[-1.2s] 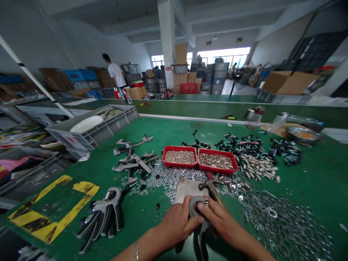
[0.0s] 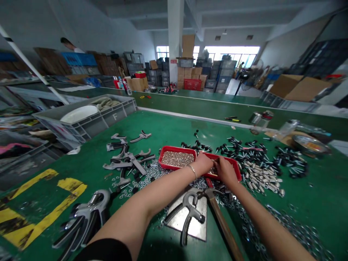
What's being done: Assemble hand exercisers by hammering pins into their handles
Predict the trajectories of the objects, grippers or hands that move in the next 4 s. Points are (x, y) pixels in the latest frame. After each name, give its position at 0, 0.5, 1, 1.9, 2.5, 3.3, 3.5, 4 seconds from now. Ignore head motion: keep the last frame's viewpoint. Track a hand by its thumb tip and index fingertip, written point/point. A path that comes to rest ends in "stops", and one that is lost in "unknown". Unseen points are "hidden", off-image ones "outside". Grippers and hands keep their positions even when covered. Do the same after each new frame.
grey and black hand exerciser: (189, 210) (191, 212) (192, 210) stops
claw hammer with wooden handle: (220, 217) (220, 217) (220, 217) (215, 212) (212, 209) (229, 235) stops
right hand: (216, 163)/(215, 163) (210, 259)/outside unknown

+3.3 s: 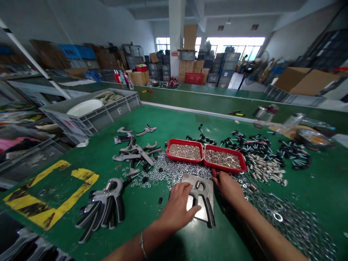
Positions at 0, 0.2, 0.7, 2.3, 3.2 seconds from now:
red-handled awl: (214, 174) (222, 173) (215, 178) stops
right hand: (214, 178)/(217, 179) (218, 177)/(220, 177) (209, 177)/(210, 181) (196, 152)/(196, 153) (204, 191)/(205, 195)

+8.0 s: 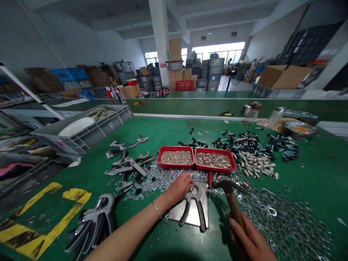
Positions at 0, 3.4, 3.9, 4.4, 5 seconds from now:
grey and black hand exerciser: (194, 202) (108, 204) stops
claw hammer with wooden handle: (234, 205) (233, 225) stops
grey and black straight exerciser handle: hidden (143, 214) (167, 197) (169, 182) (195, 196)
metal spring: hidden hidden hidden (243, 176) (206, 196)
left hand: (194, 185)/(194, 186) (143, 207)/(150, 205) (160, 195)/(167, 193) (174, 185)/(175, 182) (205, 198)/(204, 193)
right hand: (230, 221)/(228, 217) (255, 173)/(263, 177) (255, 187)/(258, 187) (242, 177)/(242, 179) (210, 194)/(213, 199)

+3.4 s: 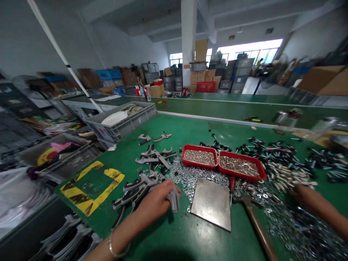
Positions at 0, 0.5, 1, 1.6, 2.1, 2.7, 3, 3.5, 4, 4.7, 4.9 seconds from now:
grey and black straight exerciser handle: (173, 199) (189, 191) (195, 177) (222, 196) (222, 194) (216, 191) (216, 188) (220, 180) (225, 208) (220, 186) (223, 192)
metal spring: hidden hidden (278, 188) (235, 198) (234, 200) (232, 192) (233, 189) (236, 181) (231, 191) (216, 177) (217, 181)
left hand: (174, 194)/(180, 193) (184, 188)/(189, 187) (200, 182)/(200, 179) (233, 200)/(232, 196) (233, 199)/(232, 196) (227, 195)/(227, 193) (218, 191)/(221, 183) (225, 186)/(221, 178) (236, 200)/(234, 200) (224, 179)/(224, 182) (225, 183)/(225, 185)
right hand: (291, 188)/(301, 194) (290, 202)/(294, 204) (278, 189)/(276, 191) (239, 197)/(242, 203) (234, 191)/(232, 196) (236, 187)/(232, 188) (237, 187)/(234, 187) (237, 182)/(237, 180) (235, 188)/(232, 190) (253, 193)/(248, 190) (232, 188)/(226, 191)

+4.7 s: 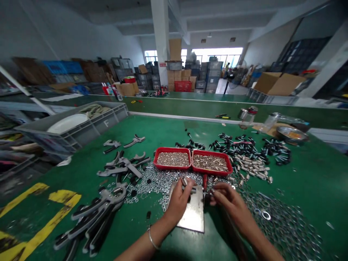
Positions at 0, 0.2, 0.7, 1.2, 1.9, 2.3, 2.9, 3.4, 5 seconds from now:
claw hammer with wooden handle: (233, 232) (233, 232) (233, 232) (233, 232) (233, 232) (233, 232) (233, 232) (233, 232) (223, 213)
grey and black straight exerciser handle: (189, 190) (191, 196) (194, 199) (188, 194) (192, 204) (189, 207) (191, 208) (190, 211) (186, 198)
metal spring: (185, 181) (186, 186) (188, 187) (183, 183) (182, 186) (184, 189) (187, 195) (187, 201) (196, 192)
black-knobbed adjusting screw: hidden hidden hidden hidden (198, 192) (198, 205) (197, 211) (195, 213) (192, 207)
left hand: (192, 182)/(194, 185) (192, 186)/(194, 187) (194, 188)/(196, 191) (190, 181)/(192, 189) (187, 186)/(191, 189) (190, 192)/(193, 194) (191, 198)/(189, 201) (190, 203)/(191, 204) (202, 168)/(203, 169)
right hand: (219, 191)/(216, 187) (200, 191)/(196, 193) (199, 208)/(193, 195) (234, 157)/(234, 157) (200, 199)/(200, 189) (200, 212)/(197, 206) (199, 203)/(195, 238) (193, 216)/(192, 228) (218, 221)/(216, 232)

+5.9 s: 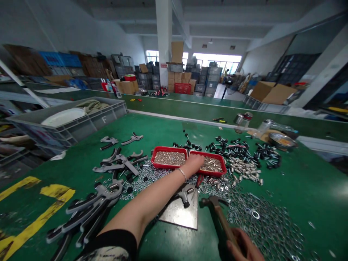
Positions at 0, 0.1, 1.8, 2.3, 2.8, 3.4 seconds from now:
claw hammer with wooden handle: (224, 223) (218, 219) (204, 192) (213, 204) stops
grey and black straight exerciser handle: (182, 196) (182, 196) (184, 197) (193, 202) (193, 223) (182, 225)
metal spring: (191, 190) (191, 190) (191, 191) (201, 194) hidden hidden
left hand: (200, 161)/(201, 162) (198, 161)/(202, 161) (187, 206)/(180, 177) (198, 218)/(186, 185) unknown
right hand: (227, 234)/(227, 227) (221, 230)/(219, 229) (208, 205)/(208, 212) unknown

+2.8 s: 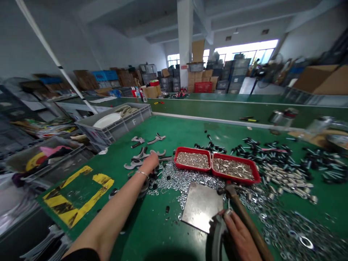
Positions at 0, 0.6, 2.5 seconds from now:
grey and black straight exerciser handle: (219, 233) (206, 233) (205, 215)
grey and black hooked exerciser handle: hidden (216, 234) (197, 201)
right hand: (226, 216)/(221, 219) (221, 219)/(220, 222) (228, 168)/(226, 167)

